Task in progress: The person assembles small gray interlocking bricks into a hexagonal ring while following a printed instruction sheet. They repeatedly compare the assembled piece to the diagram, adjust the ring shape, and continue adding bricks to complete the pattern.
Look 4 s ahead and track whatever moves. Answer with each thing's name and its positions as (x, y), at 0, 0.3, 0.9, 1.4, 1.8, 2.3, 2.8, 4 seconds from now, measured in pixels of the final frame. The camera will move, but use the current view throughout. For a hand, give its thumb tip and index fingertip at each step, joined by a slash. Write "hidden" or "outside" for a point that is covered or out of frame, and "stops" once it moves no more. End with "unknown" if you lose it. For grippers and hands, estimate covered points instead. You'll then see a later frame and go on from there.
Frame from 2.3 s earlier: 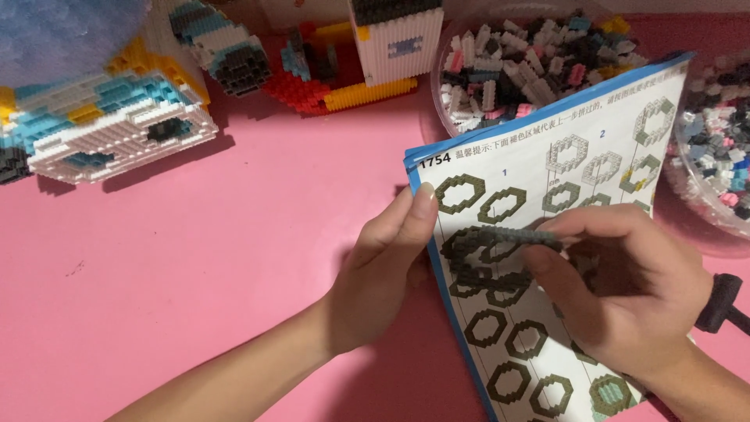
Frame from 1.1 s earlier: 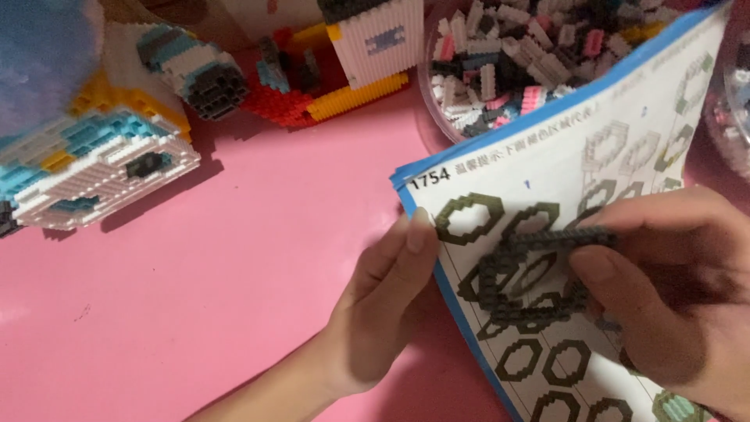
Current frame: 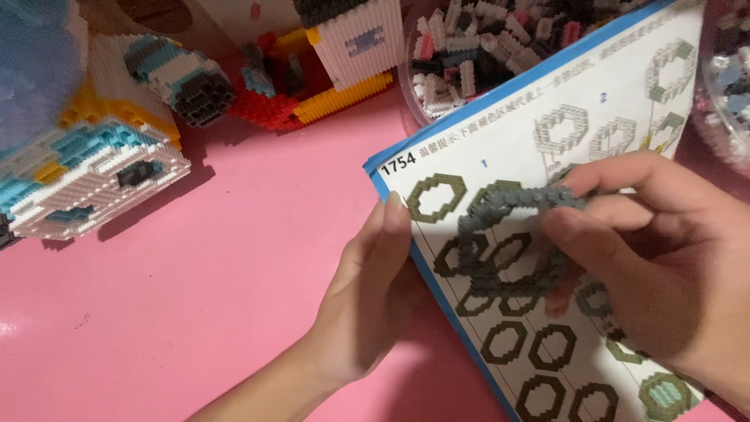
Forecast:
gray brick ring assembly: (519, 243) (504, 237) (508, 239) (513, 243) (518, 246) (520, 248) (515, 249) (505, 246)
left hand: (398, 202)/(465, 188) (387, 197)/(437, 189) (394, 194)/(450, 188) (393, 198)/(448, 211) (398, 197)/(454, 203) (398, 198)/(445, 214) (396, 198)/(458, 196) (395, 195)/(449, 201)
right hand: (550, 213)/(556, 196) (531, 228)/(540, 189) (530, 227)/(541, 191) (538, 220)/(546, 195) (546, 216)/(556, 199) (544, 221)/(559, 203) (533, 240)/(554, 200) (532, 253)/(558, 202)

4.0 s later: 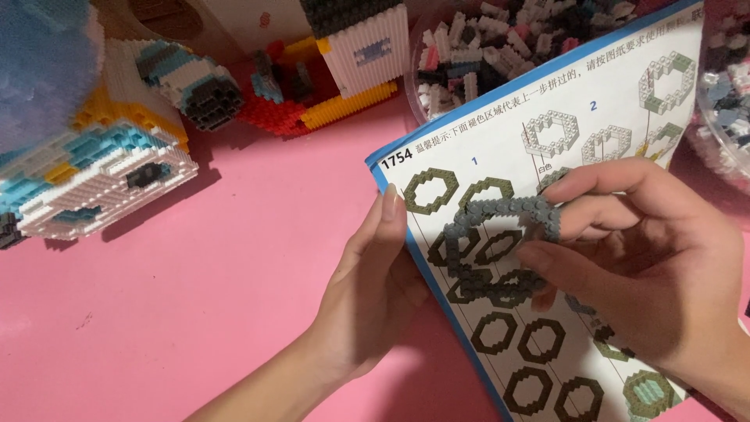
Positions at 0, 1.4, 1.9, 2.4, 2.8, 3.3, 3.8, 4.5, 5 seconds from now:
gray brick ring assembly: (502, 246) (494, 244) (492, 243) (494, 244) (495, 245) (496, 246) (487, 237) (459, 319) (497, 318)
left hand: (397, 194)/(449, 202) (396, 195)/(453, 183) (396, 193)/(456, 172) (394, 193)/(455, 164) (393, 196)/(448, 162) (393, 196)/(447, 160) (391, 197)/(446, 162) (385, 189)/(460, 166) (389, 193)/(453, 164)
right hand: (527, 253)/(552, 204) (544, 234)/(553, 200) (540, 237)/(552, 199) (538, 239)/(550, 201) (538, 238)/(552, 199) (539, 242)/(550, 194) (539, 256)/(550, 193) (469, 322)/(466, 268) (502, 297)/(514, 284)

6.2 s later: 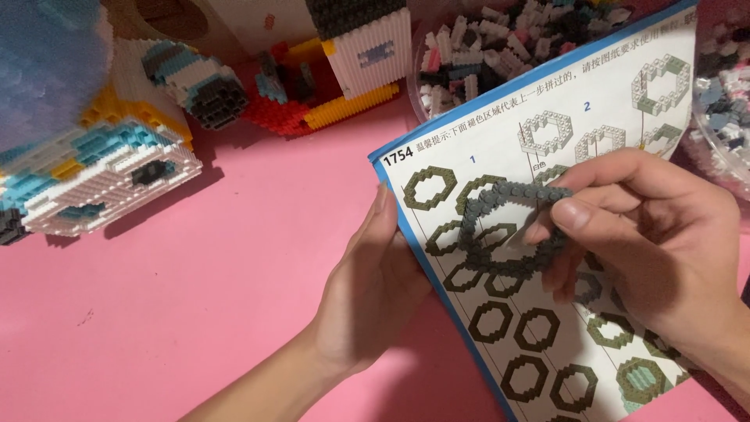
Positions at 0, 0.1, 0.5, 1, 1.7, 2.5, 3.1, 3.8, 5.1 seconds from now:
printed instruction sheet with blue border: (543, 223) (543, 223) (544, 223) (546, 226) (545, 226) (545, 227) (545, 228) (555, 236) (521, 377)
gray brick ring assembly: (513, 229) (514, 229) (517, 230) (519, 233) (518, 233) (519, 234) (521, 236) (527, 239) (554, 250)
left hand: (395, 195)/(444, 156) (393, 191)/(446, 160) (394, 188)/(452, 160) (391, 187)/(463, 162) (391, 185)/(464, 156) (387, 184)/(472, 162) (389, 183)/(462, 155) (406, 214)/(455, 153) outside/(453, 341)
right hand: (558, 211)/(557, 199) (558, 211)/(556, 199) (560, 210)/(559, 202) (563, 214)/(560, 201) (563, 212)/(559, 199) (565, 213)/(559, 201) (568, 212)/(560, 201) (573, 211)/(567, 203) (611, 208)/(598, 196)

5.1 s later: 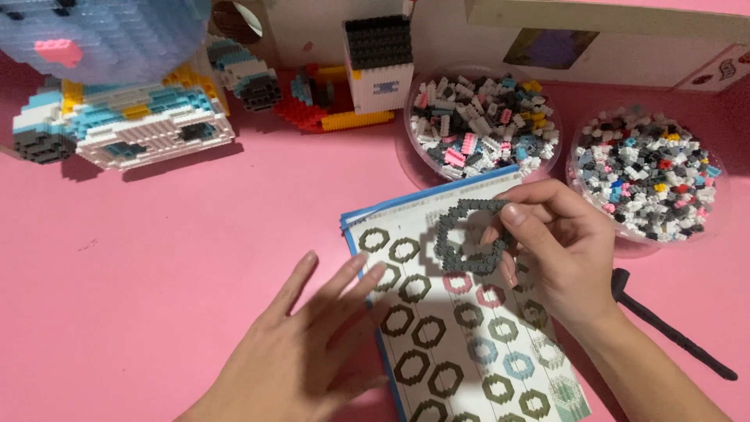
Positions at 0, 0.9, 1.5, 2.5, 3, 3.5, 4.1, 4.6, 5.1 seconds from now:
gray brick ring assembly: (471, 237) (451, 239) (439, 225) (432, 219) (418, 245) (419, 252) (422, 252) (455, 257) (449, 249)
gray brick half-ring segment: hidden hidden hidden hidden hidden hidden hidden (394, 251) (373, 235)
left hand: (381, 388)/(392, 299) (436, 254)/(418, 268) (411, 238)/(395, 262) (403, 231)/(393, 260) (398, 225)/(417, 236) (406, 231)/(422, 239) (408, 231)/(424, 227) (404, 224)/(421, 224) (378, 206)/(394, 193)
right hand: (508, 210)/(502, 203) (483, 217)/(478, 212) (436, 251)/(428, 247) (432, 252)/(427, 257) (424, 266)/(418, 268) (447, 240)/(439, 246) (447, 240)/(448, 231) (455, 230)/(452, 223) (457, 226)/(457, 222)

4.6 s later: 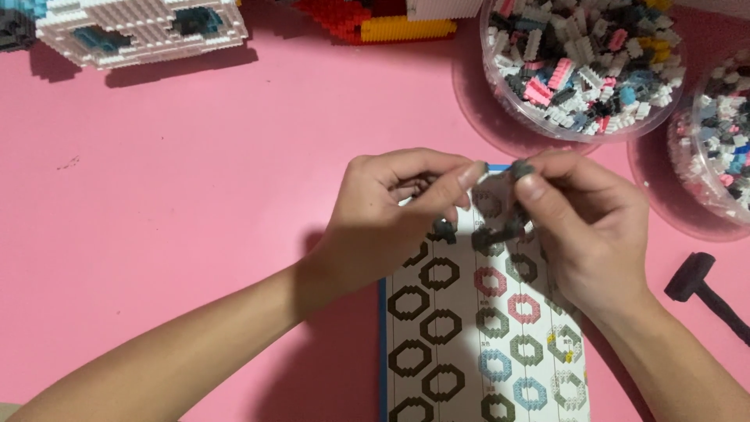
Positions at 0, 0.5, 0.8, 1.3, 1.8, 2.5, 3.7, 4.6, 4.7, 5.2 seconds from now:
gray brick ring assembly: (513, 217) (509, 207) (520, 217) (528, 202) (523, 187) (517, 183) (525, 188) stops
gray brick half-ring segment: (449, 205) (424, 183) (430, 145) (451, 150) (459, 163) (457, 156) (468, 166) stops
left hand: (471, 172)/(483, 174) (441, 147)/(451, 133) (446, 161)/(454, 103) (453, 169)/(460, 144) (458, 186)/(459, 154) (455, 190)/(456, 165) (464, 187)/(472, 180) stops
right hand: (520, 185)/(515, 176) (525, 180)/(522, 176) (488, 226)/(492, 181) (493, 229)/(493, 201) (489, 219)/(493, 182) (487, 220)/(489, 180) (486, 224)/(494, 200) (482, 233)/(488, 208) stops

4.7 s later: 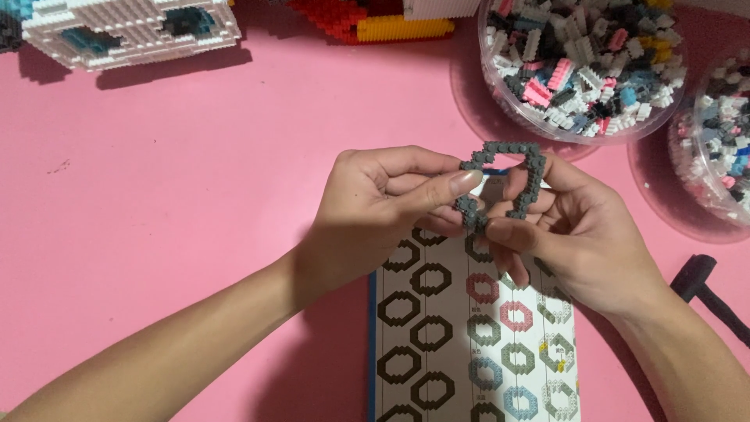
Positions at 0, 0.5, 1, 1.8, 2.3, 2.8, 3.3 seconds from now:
printed instruction sheet with blue border: (473, 300) (473, 300) (473, 300) (473, 300) (473, 300) (558, 338) (565, 357)
gray brick ring assembly: (530, 189) (529, 187) (530, 186) (546, 192) (547, 263) (586, 279) (627, 204)
gray brick half-ring segment: (471, 165) (470, 162) (471, 159) (457, 119) (462, 170) (495, 242) (500, 185)
left hand: (467, 185)/(474, 178) (464, 184)/(472, 175) (467, 180)/(472, 172) (453, 137)/(453, 131) (460, 188)/(458, 193) (476, 262)/(474, 268) (488, 212)/(491, 218)
right hand: (488, 230)/(494, 207) (488, 230)/(494, 208) (489, 229)/(496, 209) (506, 231)/(520, 201) (531, 321)/(531, 296) (589, 332)/(575, 308) (558, 226)/(568, 219)

